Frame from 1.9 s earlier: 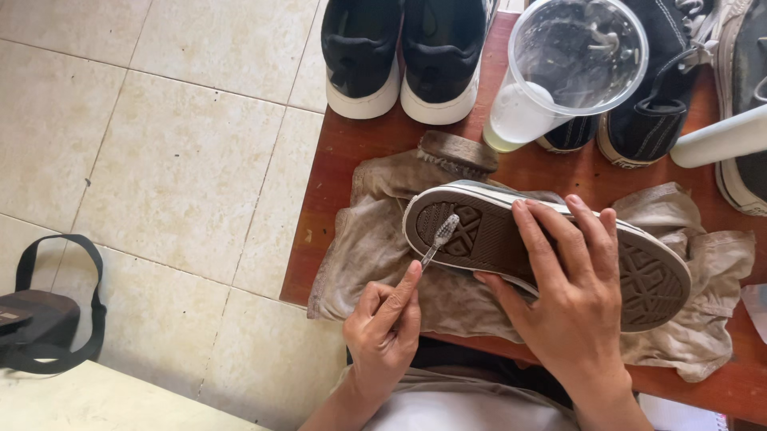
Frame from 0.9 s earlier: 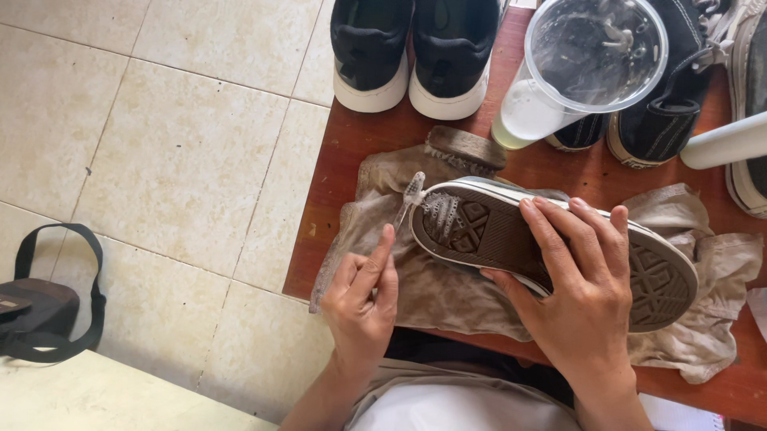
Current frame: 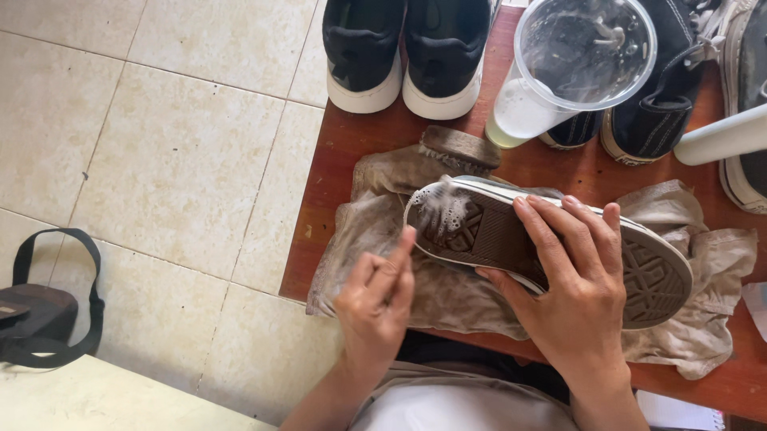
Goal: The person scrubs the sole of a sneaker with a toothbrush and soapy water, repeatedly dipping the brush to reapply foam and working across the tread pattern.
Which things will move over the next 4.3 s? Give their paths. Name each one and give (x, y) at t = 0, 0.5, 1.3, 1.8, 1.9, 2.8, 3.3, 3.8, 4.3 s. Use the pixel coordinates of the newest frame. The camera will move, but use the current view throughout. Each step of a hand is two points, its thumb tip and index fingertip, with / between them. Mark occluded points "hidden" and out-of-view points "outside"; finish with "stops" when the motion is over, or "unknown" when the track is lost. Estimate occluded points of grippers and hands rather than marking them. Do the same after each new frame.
clear toothbrush: (413, 230) (421, 230) (427, 232) (403, 248) (400, 244) (407, 253) (401, 251) (392, 248) (389, 245)
left hand: (412, 268)/(406, 239) (417, 270)/(415, 238) (421, 272)/(420, 239) (398, 285)/(393, 259) (395, 279)/(390, 252) (399, 293)/(396, 265) (394, 291)/(390, 263) (383, 279)/(383, 253) (383, 278)/(381, 253)

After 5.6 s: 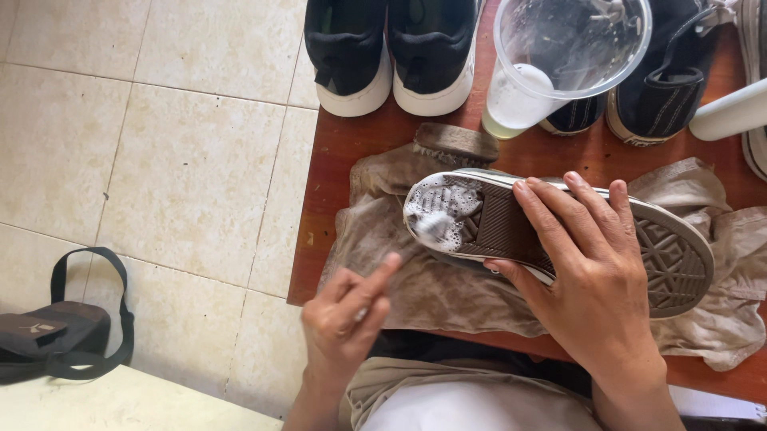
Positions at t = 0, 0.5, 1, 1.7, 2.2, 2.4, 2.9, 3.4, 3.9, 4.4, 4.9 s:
clear toothbrush: (398, 256) (437, 254) (438, 242) (439, 228) (442, 231) (433, 229) (438, 232) (444, 234) (444, 238) (446, 240) (433, 236)
left hand: (386, 290)/(386, 259) (418, 283)/(427, 257) (424, 276)/(431, 245) (431, 272)/(433, 233) (433, 273)/(438, 236) (426, 274)/(427, 237) (429, 275)/(429, 240) (437, 277)/(438, 241) (434, 279)/(439, 242) (436, 282)/(439, 245) (426, 279)/(426, 243)

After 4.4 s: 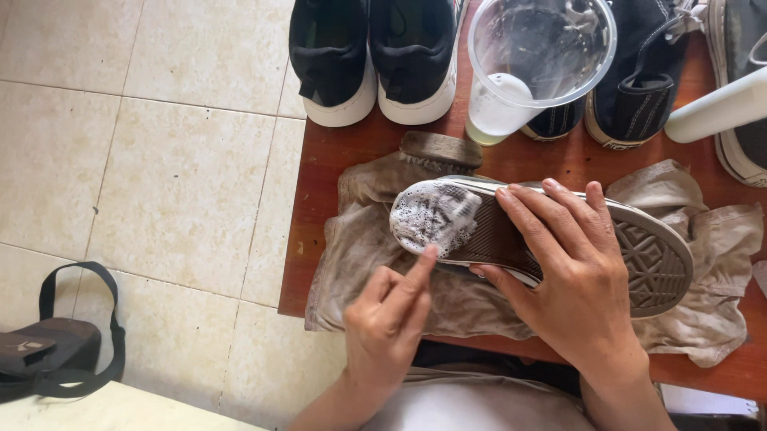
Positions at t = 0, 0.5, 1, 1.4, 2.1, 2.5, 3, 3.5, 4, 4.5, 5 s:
clear toothbrush: (434, 245) (421, 242) (410, 239) (409, 258) (396, 270) (377, 258) (386, 254) (394, 253) (397, 257) (402, 261) (401, 270)
left hand: (425, 287)/(427, 250) (415, 285)/(414, 249) (405, 279)/(403, 247) (401, 301)/(400, 265) (388, 304)/(385, 275) (378, 295)/(370, 270) (382, 287)/(380, 261) (391, 290)/(384, 263) (395, 300)/(387, 267) (396, 300)/(393, 269) (394, 307)/(391, 279)

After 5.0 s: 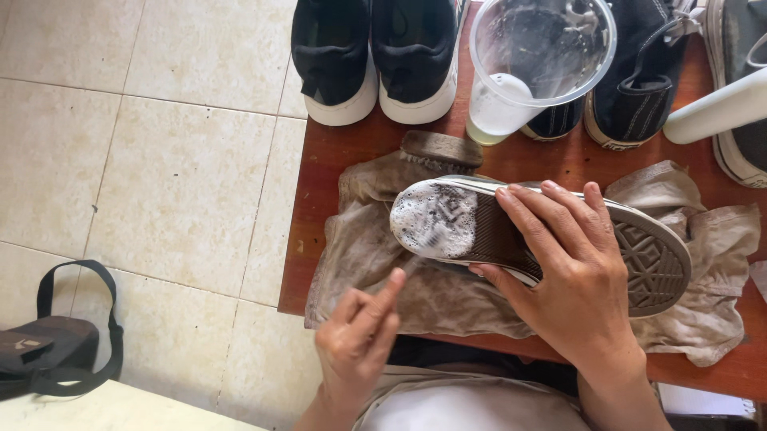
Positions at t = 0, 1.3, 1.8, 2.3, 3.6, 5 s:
clear toothbrush: (401, 269) (427, 268) (403, 248) (405, 231) (437, 235) (440, 236)
left hand: (395, 306)/(392, 277) (415, 302)/(418, 270) (400, 287)/(393, 259) (402, 268)/(399, 236) (427, 277)/(427, 241) (431, 277)/(429, 242)
right hand: (475, 258)/(503, 193) (475, 258)/(502, 196) (474, 258)/(502, 195) (473, 257)/(500, 194) (538, 296)/(616, 209) (540, 298)/(653, 218)

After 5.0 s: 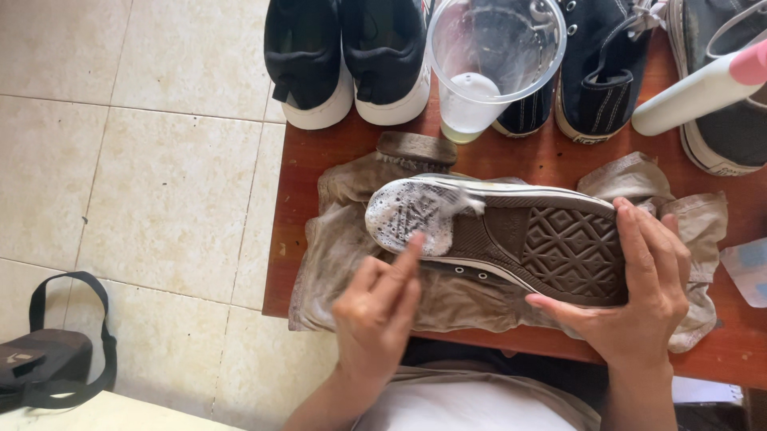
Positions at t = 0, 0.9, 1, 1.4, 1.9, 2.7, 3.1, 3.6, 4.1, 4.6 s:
clear toothbrush: (422, 235) (429, 257) (430, 260) (406, 249) (433, 262) (396, 251) (427, 267) (394, 255) (413, 274) (399, 256)
left hand: (415, 275)/(411, 241) (413, 293)/(420, 261) (418, 297)/(423, 265) (398, 287)/(397, 252) (420, 300)/(424, 266) (385, 282)/(388, 254) (408, 298)/(419, 270) (383, 285)/(384, 257) (388, 297)/(406, 275) (384, 285)/(390, 259)
right hand: (524, 293)/(627, 210) (509, 284)/(568, 216) (488, 272)/(527, 204) (481, 256)/(513, 197) stops

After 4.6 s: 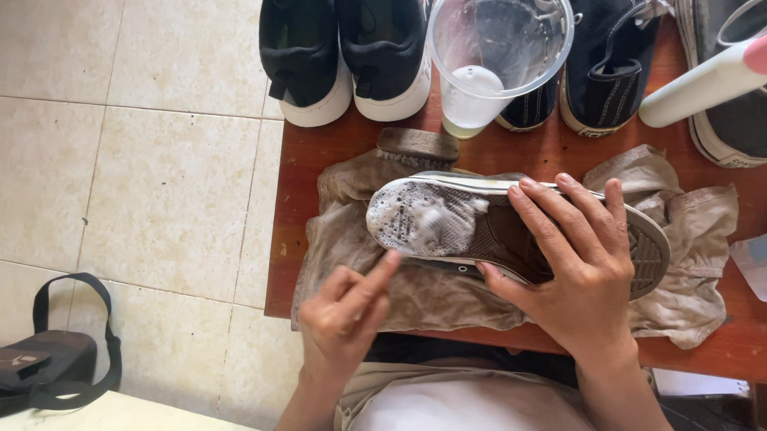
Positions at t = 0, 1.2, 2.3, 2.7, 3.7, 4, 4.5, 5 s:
clear toothbrush: (397, 253) (383, 248) (425, 265) (428, 251) (442, 249) (451, 248) (431, 242) (398, 244)
left hand: (382, 282)/(387, 256) (371, 280)/(375, 253) (404, 293)/(416, 266) (407, 278)/(420, 253) (431, 288)/(435, 252) (439, 289)/(444, 251) (422, 284)/(423, 244) (391, 280)/(390, 249)

